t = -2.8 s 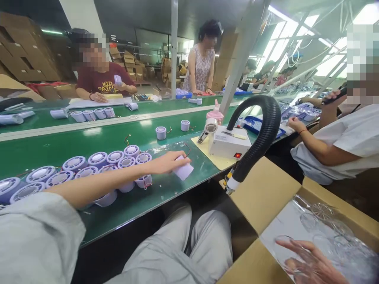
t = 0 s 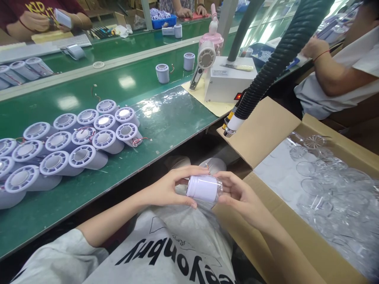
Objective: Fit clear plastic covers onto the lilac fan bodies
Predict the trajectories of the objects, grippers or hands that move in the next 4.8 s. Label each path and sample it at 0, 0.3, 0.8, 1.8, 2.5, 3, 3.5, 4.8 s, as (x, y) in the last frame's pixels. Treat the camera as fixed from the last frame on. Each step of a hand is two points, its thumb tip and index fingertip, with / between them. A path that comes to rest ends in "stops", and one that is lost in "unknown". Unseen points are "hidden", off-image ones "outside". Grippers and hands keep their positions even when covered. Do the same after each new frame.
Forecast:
lilac fan body: (201, 188) (202, 189) (202, 188) (204, 188) (126, 76) (117, 66) stops
clear plastic cover: (209, 190) (209, 191) (209, 190) (211, 186) (125, 76) (119, 69) stops
lilac fan body: (129, 134) (129, 134) (129, 134) (129, 134) (129, 134) (127, 139) (174, 174) (197, 185)
left hand: (197, 210)/(210, 173) (196, 210)/(210, 175) (198, 208)/(209, 175) (197, 194)/(202, 172) (133, 76)/(130, 72) (123, 146)/(144, 132) (176, 157)/(180, 170) (195, 202)/(203, 170)
right hand: (215, 195)/(211, 178) (218, 183)/(210, 182) (215, 172)/(204, 202) (211, 195)/(203, 175) unknown

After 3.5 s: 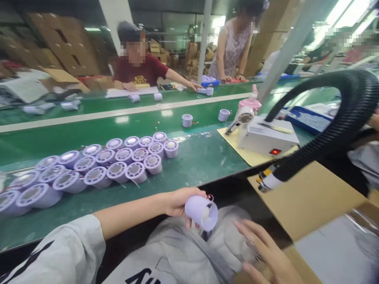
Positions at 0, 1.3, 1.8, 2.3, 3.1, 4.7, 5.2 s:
lilac fan body: (201, 212) (224, 235) (227, 236) (229, 240) (229, 237) (238, 231) (236, 234)
clear plastic cover: (246, 246) (245, 248) (236, 243) (235, 245) (236, 242) (240, 232) (238, 236)
left hand: (208, 195)/(208, 210) (223, 256)/(233, 219) (221, 262)/(235, 218) (220, 264)/(239, 224) (228, 257)/(237, 221) (233, 245)/(245, 212) (238, 248)/(243, 217)
right hand: (243, 256)/(234, 226) (236, 261)/(234, 234) (242, 253)/(239, 229) (249, 238)/(238, 236) (255, 251)/(233, 223) (243, 253)/(242, 225) (258, 235)/(237, 225)

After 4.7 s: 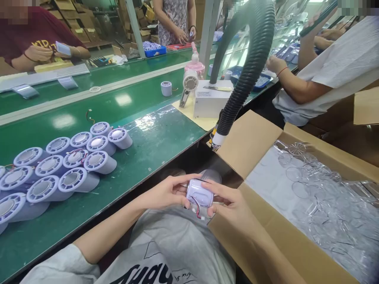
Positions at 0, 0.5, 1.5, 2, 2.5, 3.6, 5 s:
lilac fan body: (200, 193) (199, 196) (138, 102) stops
clear plastic cover: (201, 193) (200, 197) (138, 103) stops
lilac fan body: (120, 137) (120, 137) (117, 141) (146, 148) hidden (192, 198) (194, 201)
clear plastic cover: hidden hidden hidden hidden (203, 191) (211, 201) (205, 201)
left hand: (194, 208)/(203, 175) (197, 209)/(201, 180) (125, 128)/(112, 129) (146, 147)/(144, 143) unknown
right hand: (204, 209)/(200, 187) (213, 189)/(200, 188) unknown

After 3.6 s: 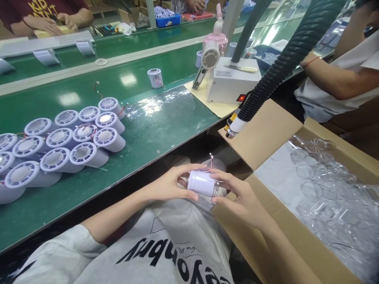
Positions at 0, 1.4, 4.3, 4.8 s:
lilac fan body: (201, 183) (203, 185) (145, 75) (145, 75)
clear plastic cover: (217, 188) (210, 188) (148, 76) (148, 76)
lilac fan body: (110, 106) (110, 106) (106, 99) (131, 107)
left hand: (200, 200)/(208, 168) (200, 205)/(209, 172) (114, 96)/(104, 92) (131, 89)/(131, 90)
right hand: (211, 196)/(208, 177) (218, 173)/(200, 190) unknown

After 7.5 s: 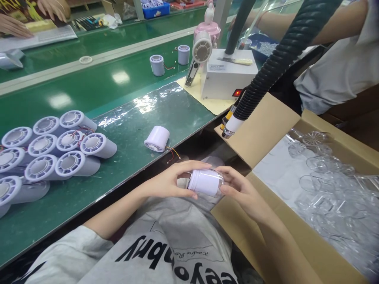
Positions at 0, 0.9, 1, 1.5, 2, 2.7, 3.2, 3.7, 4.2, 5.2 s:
lilac fan body: (203, 183) (208, 176) (212, 165) (216, 148) (215, 167) (213, 166) (213, 171) (212, 186) (212, 192) (212, 195)
clear plastic cover: (211, 185) (214, 179) (217, 168) (218, 151) (231, 171) (228, 171) (227, 175) (220, 188) (219, 194) (220, 195)
left hand: (199, 201)/(212, 166) (203, 194)/(213, 156) (207, 181)/(215, 145) (216, 161)/(221, 137) (211, 177)/(222, 164) (210, 178)/(221, 171) (207, 185)/(221, 161) (203, 209)/(220, 165) (203, 212)/(224, 171) (203, 217)/(224, 177)
right hand: (218, 184)/(212, 173) (219, 164)/(209, 184) (222, 157)/(211, 170) (224, 143)/(215, 156) (235, 153)/(228, 171) (227, 158)/(227, 177) (226, 160)/(221, 181) (225, 196)/(223, 178) (229, 188)/(222, 185) (228, 176)/(209, 195)

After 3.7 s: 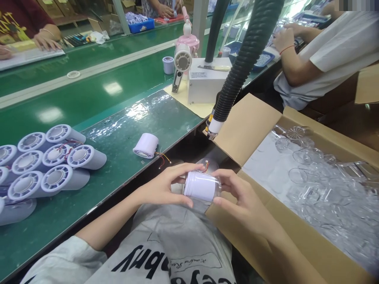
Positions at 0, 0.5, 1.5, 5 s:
lilac fan body: (200, 187) (200, 193) (200, 196) hidden
clear plastic cover: (207, 189) (207, 194) (208, 196) hidden
lilac fan body: (146, 145) (146, 145) (146, 145) (186, 216)
left hand: (192, 211)/(205, 166) (192, 214)/(208, 172) (193, 219)/(208, 178) (187, 231)/(190, 210)
right hand: (212, 196)/(209, 178) (215, 188)/(210, 185) (214, 176)/(199, 197) unknown

